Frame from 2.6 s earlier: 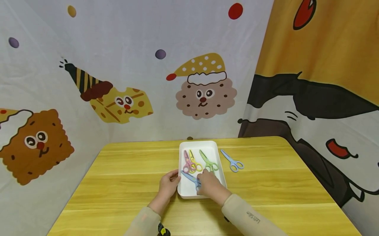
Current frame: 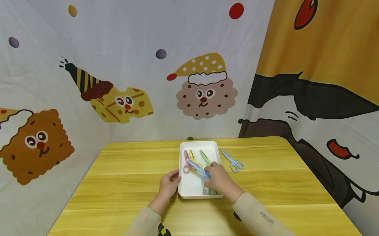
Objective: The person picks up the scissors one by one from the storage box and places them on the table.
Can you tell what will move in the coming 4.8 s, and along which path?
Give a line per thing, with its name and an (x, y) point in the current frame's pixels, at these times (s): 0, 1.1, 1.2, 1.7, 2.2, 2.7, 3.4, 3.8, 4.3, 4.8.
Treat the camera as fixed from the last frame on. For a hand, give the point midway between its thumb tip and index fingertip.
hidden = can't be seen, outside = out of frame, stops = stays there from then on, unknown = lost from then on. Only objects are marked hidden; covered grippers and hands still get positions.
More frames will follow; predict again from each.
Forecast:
blue scissors: (201, 171) (215, 164) (216, 164) (220, 163) (225, 160) (230, 160) (236, 160) (238, 159) (241, 159) (245, 159)
right hand: (206, 178) (218, 171) (219, 170) (224, 168) (228, 166) (232, 165) (238, 165) (240, 164) (243, 165) (247, 164)

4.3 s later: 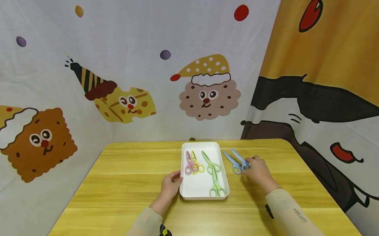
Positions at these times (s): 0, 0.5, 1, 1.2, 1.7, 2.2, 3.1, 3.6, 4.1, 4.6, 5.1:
blue scissors: (243, 161) (247, 161) (251, 161) (252, 161) (253, 162) stops
right hand: (245, 166) (249, 166) (254, 166) (255, 165) (256, 167) stops

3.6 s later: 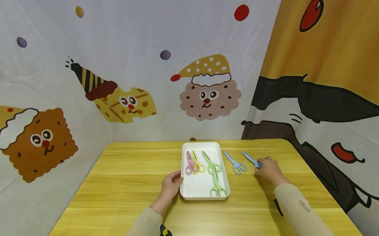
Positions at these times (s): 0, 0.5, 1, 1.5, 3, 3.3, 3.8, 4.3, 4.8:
right hand: (259, 168) (258, 168) (259, 168) (259, 168) (259, 167) (256, 165) (244, 159) (230, 158) (217, 159)

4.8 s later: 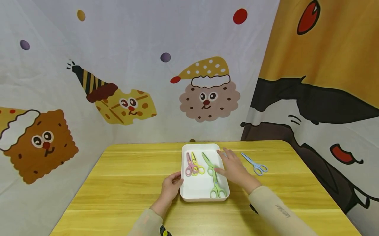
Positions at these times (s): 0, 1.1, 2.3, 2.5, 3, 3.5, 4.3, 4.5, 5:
right hand: (217, 160) (193, 161) (190, 168) (188, 168) (188, 170) (188, 174) (191, 173) (192, 172) (193, 171)

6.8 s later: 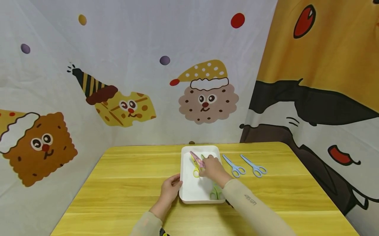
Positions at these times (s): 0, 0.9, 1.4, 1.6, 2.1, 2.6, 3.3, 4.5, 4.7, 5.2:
pink scissors: (200, 162) (206, 162) (210, 161) (211, 161) (214, 161) (218, 161) (225, 161) (236, 161) (238, 161) (241, 161)
right hand: (203, 172) (209, 170) (213, 170) (214, 170) (217, 169) (221, 170) (228, 169) (238, 170) (241, 170) (244, 170)

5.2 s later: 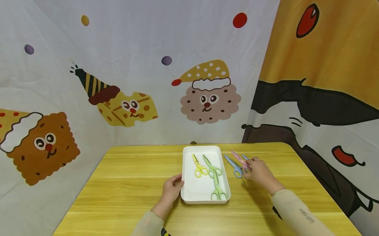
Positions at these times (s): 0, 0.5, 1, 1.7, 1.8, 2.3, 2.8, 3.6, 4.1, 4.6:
pink scissors: (243, 162) (248, 162) (252, 163) (257, 163) (257, 163) (262, 164) (265, 164) (272, 165) (274, 166) (276, 168)
right hand: (246, 171) (250, 171) (254, 171) (261, 171) (261, 171) (265, 172) (269, 172) (276, 172) (280, 173) (283, 175)

